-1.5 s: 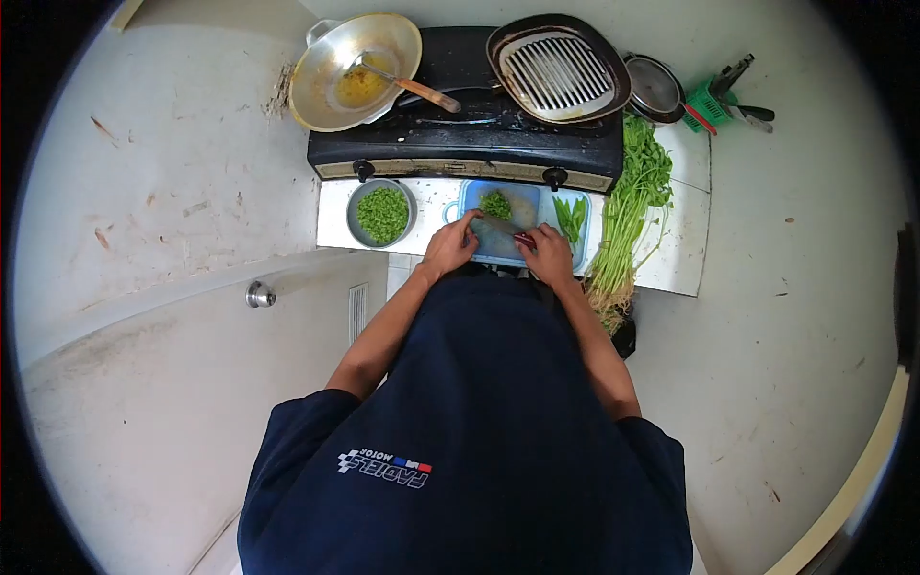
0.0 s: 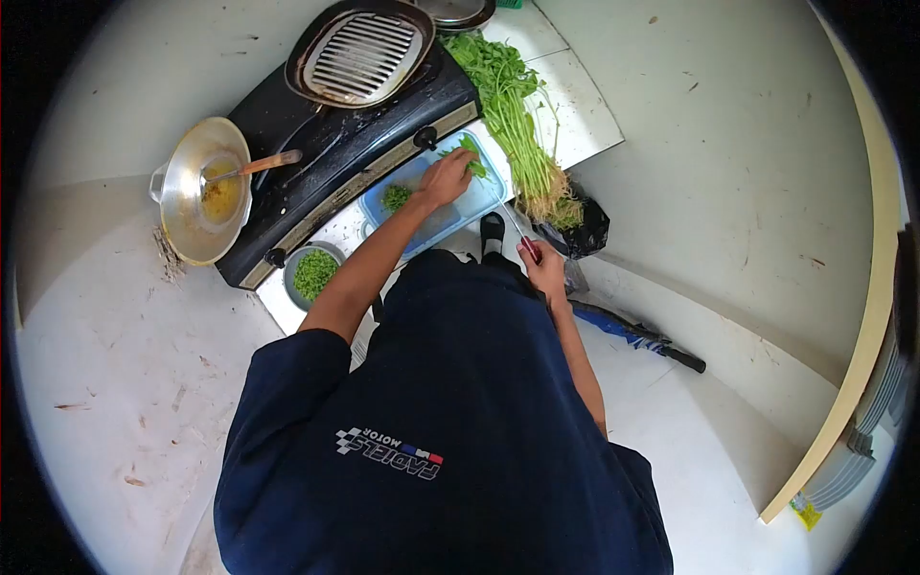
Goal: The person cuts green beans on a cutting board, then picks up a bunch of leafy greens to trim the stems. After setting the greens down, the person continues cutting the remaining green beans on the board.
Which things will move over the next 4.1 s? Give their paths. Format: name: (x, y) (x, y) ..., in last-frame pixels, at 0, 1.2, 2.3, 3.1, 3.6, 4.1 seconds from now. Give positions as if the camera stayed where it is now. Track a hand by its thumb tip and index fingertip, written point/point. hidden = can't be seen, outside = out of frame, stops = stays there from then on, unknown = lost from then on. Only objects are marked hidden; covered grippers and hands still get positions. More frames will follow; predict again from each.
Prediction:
red-handled kitchen knife: (523, 237) (540, 200) (442, 194) (421, 230) stops
single green bean: (467, 151) (472, 147) (453, 229) (386, 236) stops
left hand: (469, 172)/(475, 159) (473, 149)/(476, 146) (456, 231)/(459, 228) (389, 240)/(387, 234) stops
right hand: (520, 247)/(528, 249) (540, 211)/(544, 212) (457, 223)/(457, 216) (434, 244)/(445, 240) stops

